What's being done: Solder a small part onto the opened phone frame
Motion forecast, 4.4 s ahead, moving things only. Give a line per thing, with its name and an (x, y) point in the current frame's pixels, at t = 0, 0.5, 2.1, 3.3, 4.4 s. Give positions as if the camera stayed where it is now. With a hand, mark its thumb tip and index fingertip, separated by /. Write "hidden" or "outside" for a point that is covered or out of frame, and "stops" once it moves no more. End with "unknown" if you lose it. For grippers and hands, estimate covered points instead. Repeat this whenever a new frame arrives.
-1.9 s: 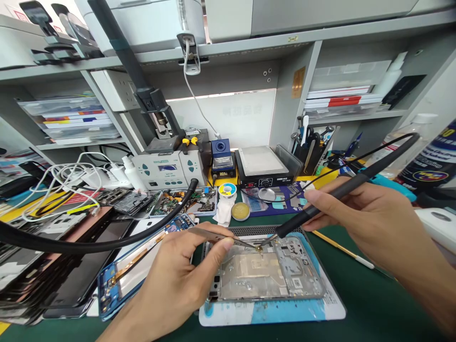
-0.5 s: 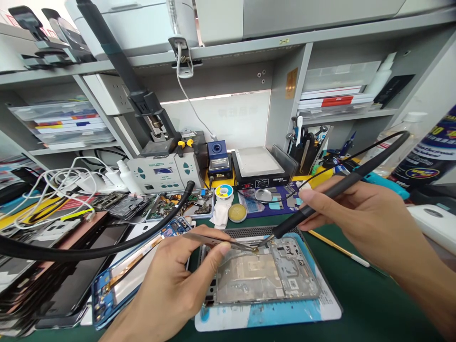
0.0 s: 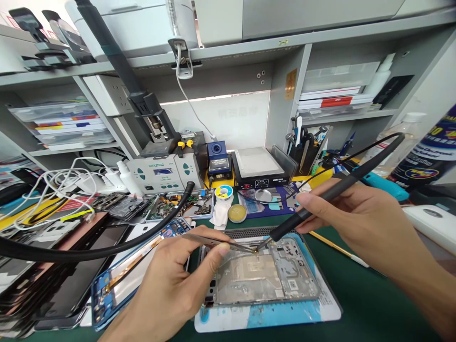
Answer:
black soldering iron: (327, 196) (326, 196) hidden (309, 203) (312, 200)
metal tweezers: (219, 241) (218, 242) (211, 241) stops
left hand: (221, 247)/(231, 248) (220, 247)/(231, 245) (214, 244)/(225, 242) (212, 247)/(223, 240) (215, 246)/(226, 244)

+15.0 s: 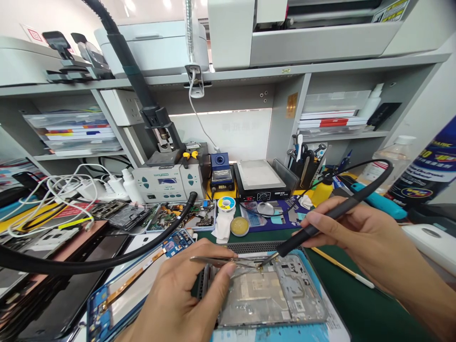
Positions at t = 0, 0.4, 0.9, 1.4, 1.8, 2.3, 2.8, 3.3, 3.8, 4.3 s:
black soldering iron: (328, 216) (328, 216) (330, 212) (328, 213) (329, 217) (304, 172) (228, 138) (214, 153) (222, 163) (222, 163)
metal tweezers: (224, 262) (223, 262) (219, 260) (197, 240) (198, 239) (173, 227) (137, 212) (141, 209) (150, 210) (257, 234)
left hand: (228, 264)/(238, 256) (228, 265)/(238, 257) (223, 263)/(234, 257) (206, 244)/(209, 238) (206, 240)/(210, 235) (183, 230)/(188, 222) (143, 209)/(159, 205) (144, 205)/(163, 204) (155, 209)/(166, 209) (271, 247)/(261, 260)
right hand: (308, 217)/(313, 218) (307, 216)/(312, 218) (309, 205)/(312, 208) (305, 200)/(313, 209) (303, 199)/(316, 210) (304, 157)/(301, 166) (221, 138)/(226, 135) (214, 156)/(217, 150) (208, 180)/(212, 179) (247, 263)/(284, 280)

